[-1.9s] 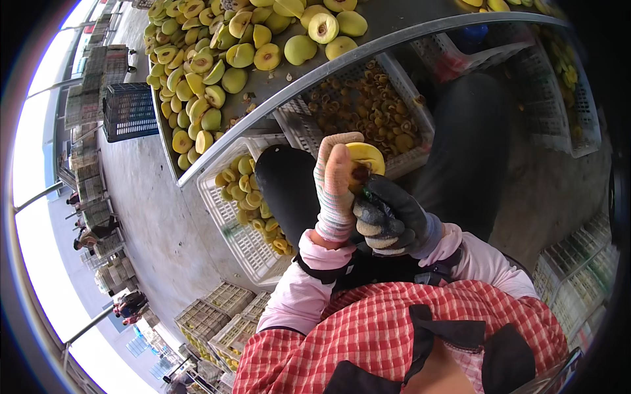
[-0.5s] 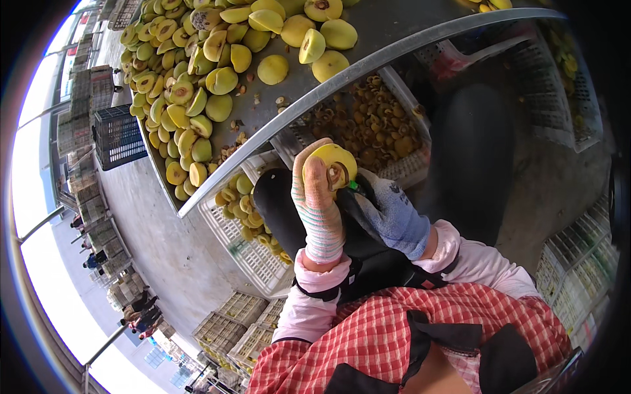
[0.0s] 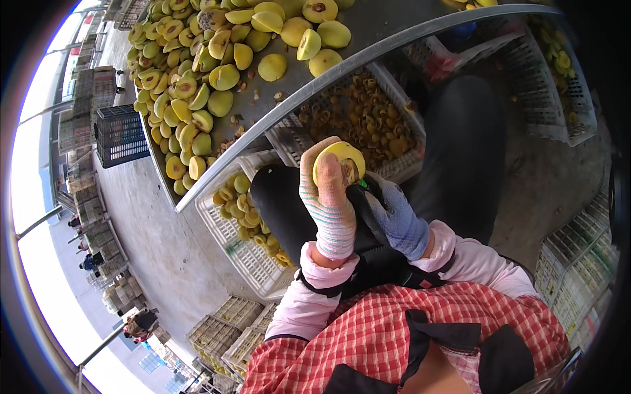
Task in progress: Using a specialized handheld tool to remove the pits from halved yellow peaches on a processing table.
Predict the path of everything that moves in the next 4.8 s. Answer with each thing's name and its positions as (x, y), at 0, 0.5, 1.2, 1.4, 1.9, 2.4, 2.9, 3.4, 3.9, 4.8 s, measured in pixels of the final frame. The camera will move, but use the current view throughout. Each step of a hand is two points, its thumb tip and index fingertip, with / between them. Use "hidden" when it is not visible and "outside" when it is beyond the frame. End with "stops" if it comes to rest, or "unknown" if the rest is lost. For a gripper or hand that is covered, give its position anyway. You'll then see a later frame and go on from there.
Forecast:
green-collared metal loop pitting tool: (361, 182) (365, 188) (362, 188) (365, 192) (367, 186) (368, 194) (366, 205) (360, 160) (319, 135) (367, 99)
yellow peach half: (342, 164) (346, 172) (335, 182) (338, 183) (349, 179) (352, 189) (361, 195) hidden hidden hidden
yellow peach half: (309, 44) (309, 44) (309, 44) (309, 44) (309, 44) (309, 44) (309, 44) (309, 44) (309, 44) (340, 120)
left hand: (333, 148)/(339, 136) (339, 160)/(342, 146) (316, 164)/(327, 148) (322, 169)/(326, 151) (355, 160)/(357, 149) (357, 171)/(357, 160) (353, 181)/(365, 167) (264, 210)/(243, 206) (448, 246)/(443, 249) (312, 107)/(331, 89)
right hand: (357, 197)/(354, 176) (362, 204)/(354, 187) (359, 199)/(362, 187) (358, 204)/(357, 188) (370, 211)/(361, 216) (372, 191)/(369, 226) (371, 200)/(374, 237) (367, 142)/(359, 182) (323, 141)/(331, 120) (357, 118)/(353, 111)

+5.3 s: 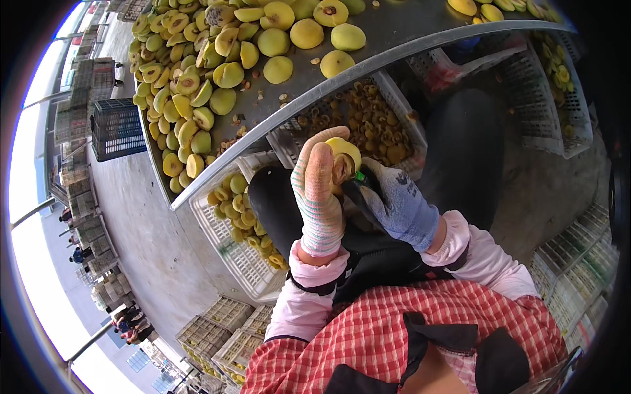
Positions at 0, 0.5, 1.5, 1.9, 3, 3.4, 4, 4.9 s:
green-collared metal loop pitting tool: (359, 176) (382, 161) (370, 183) (371, 191) (368, 168) (371, 123) (361, 180) (361, 158)
yellow peach half: (341, 160) (351, 160) (353, 174) (370, 181) hidden hidden hidden hidden
yellow peach half: (337, 64) (337, 64) (337, 64) (337, 64) (337, 59) (347, 112) (349, 159) hidden
left hand: (317, 144)/(341, 132) (341, 153)/(353, 140) (331, 169)/(335, 156) (362, 159)/(367, 149) (351, 62)/(309, 53) (323, 112)/(340, 94) (336, 148)/(341, 134) (364, 47)/(334, 27)
right hand: (355, 186)/(357, 166) (370, 182)/(373, 160) (372, 197)/(364, 183) (380, 199)/(367, 220) (372, 172)/(358, 185) (385, 130)/(365, 152) (360, 194)/(360, 173) (366, 164)/(353, 185)

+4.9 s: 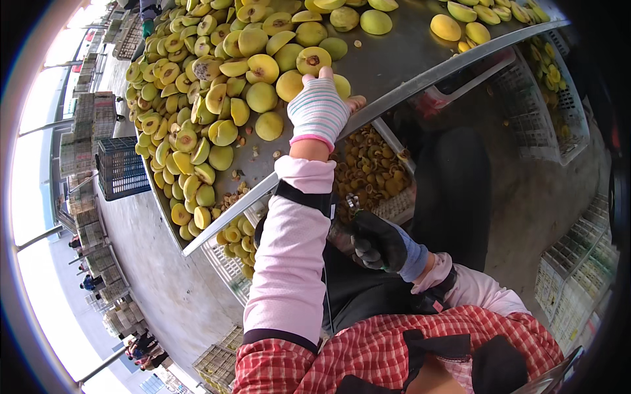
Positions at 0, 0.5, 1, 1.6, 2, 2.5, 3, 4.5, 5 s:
green-collared metal loop pitting tool: (355, 209) (359, 208) (359, 237) (362, 254) (358, 244) (366, 245) (369, 245) (354, 201) (354, 226)
yellow peach half: (337, 87) (336, 194) (337, 226) (346, 234) (339, 231) (347, 238) (347, 244) hidden hidden
yellow peach half: (269, 126) (269, 126) (269, 126) (269, 126) (269, 126) (269, 126) (269, 126) (333, 187) (347, 215)
left hand: (352, 95)/(321, 76) (313, 194)/(333, 165) (324, 215)/(331, 199) (329, 226)/(336, 210) (311, 226)/(328, 209) (331, 228)/(339, 215) (341, 235)/(333, 218) (314, 180)/(335, 155) (335, 201)/(348, 187)
right hand: (360, 214)/(349, 234) (360, 221)/(361, 203) (358, 248)/(356, 228) (348, 251)/(360, 237) (356, 253)/(361, 240) (365, 258)/(361, 239) (368, 259)/(364, 241) (354, 207)/(353, 197) (360, 232)/(346, 243)

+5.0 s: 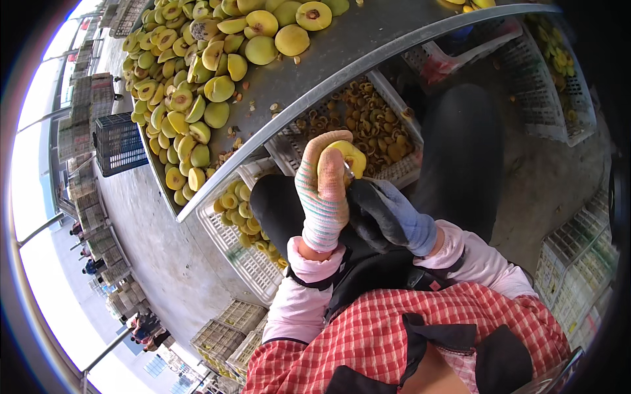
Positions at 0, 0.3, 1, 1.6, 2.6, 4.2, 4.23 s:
green-collared metal loop pitting tool: (352, 178) (366, 185) (359, 155) (349, 159) (360, 156) (344, 150) (343, 156)
yellow peach half: (344, 162) (291, 189) hidden hidden hidden hidden hidden
orange-yellow peach half: hidden hidden hidden (274, 75) (324, 171) hidden hidden
yellow peach half: hidden hidden hidden hidden (246, 97) (311, 160) (308, 162)
left hand: (330, 144)/(345, 134) (256, 179)/(286, 165) (196, 59)/(184, 61) (272, 85)/(257, 60) (284, 152)/(322, 140) (295, 147)/(310, 134) (291, 150)/(310, 138)
right hand: (358, 184)/(344, 199) (371, 167)/(368, 205) (362, 154)/(357, 180) (351, 161)/(350, 182) (352, 169)/(354, 157) (335, 169)/(335, 157) (335, 173)/(338, 160)

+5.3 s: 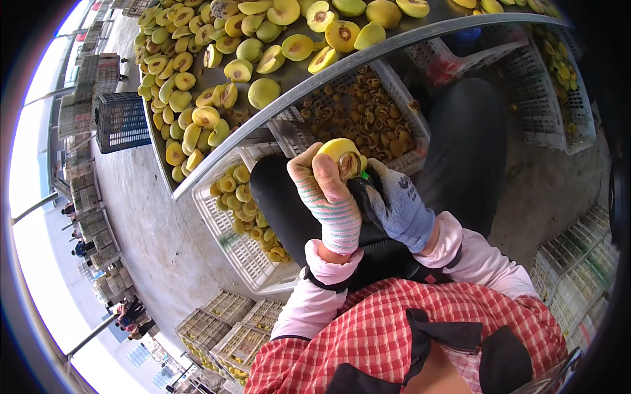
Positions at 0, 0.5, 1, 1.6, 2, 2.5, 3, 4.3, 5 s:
green-collared metal loop pitting tool: (364, 175) (367, 188) (364, 175) (369, 134) (348, 151) (363, 160) (359, 184) (372, 181) (378, 174)
yellow peach half: (340, 160) (358, 164) (284, 185) hidden hidden hidden hidden hidden hidden
yellow-green peach half: (263, 94) (263, 94) (263, 94) (274, 66) (327, 133) (345, 172) (341, 164) (353, 163) (345, 171)
left hand: (316, 154)/(319, 147) (347, 145)/(351, 146) (251, 181)/(267, 174) (285, 80)/(268, 64) (308, 133)/(312, 110) (327, 151)/(340, 153) (311, 151)/(338, 139) (348, 146)/(352, 146) (313, 152)/(349, 151)
right hand: (360, 181)/(361, 170) (376, 169)/(374, 208) (375, 161)/(366, 195) (366, 145)/(359, 150) (348, 162)/(352, 146) (352, 177)/(362, 154) (359, 194)/(368, 179) (374, 190)/(370, 170) (387, 158)/(381, 196)

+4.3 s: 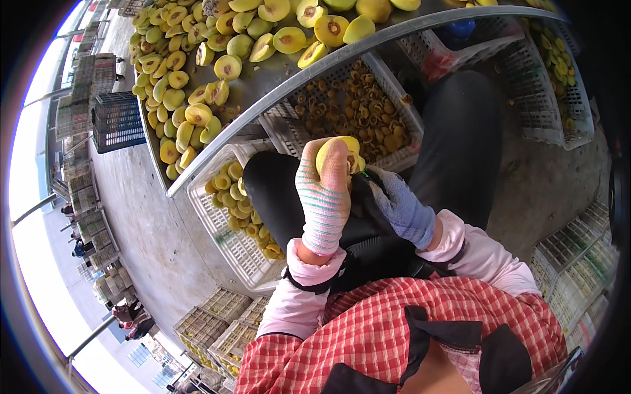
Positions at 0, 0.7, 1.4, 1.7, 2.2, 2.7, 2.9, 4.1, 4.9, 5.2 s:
green-collared metal loop pitting tool: (363, 175) (368, 167) (348, 145) (317, 107) (333, 161) (343, 182) (365, 153) (355, 102) (348, 166) (351, 174)
yellow-green peach half: (228, 67) (228, 67) (239, 67) (287, 108) (310, 136) (338, 154) (322, 160) hidden hidden hidden
yellow-green peach half: (289, 39) (289, 39) (289, 39) (289, 39) (289, 39) (289, 39) (289, 39) (325, 115) (324, 153) (336, 157)
left hand: (337, 139)/(341, 140) (303, 147)/(339, 145) (239, 83)/(230, 72) (281, 106)/(292, 98) (284, 135)/(304, 124) (321, 134)/(344, 135) (289, 145)/(322, 139) (320, 98)/(315, 93) (304, 143)/(308, 133) (316, 145)/(321, 138)
right hand: (365, 185)/(361, 165) (377, 151)/(370, 190) (356, 141)/(343, 172) (337, 118)/(329, 152) (329, 174)/(330, 159) (349, 166)/(348, 199) (374, 139)/(368, 174) (347, 120)/(346, 106) (344, 176)/(347, 162) (352, 184)/(349, 171)

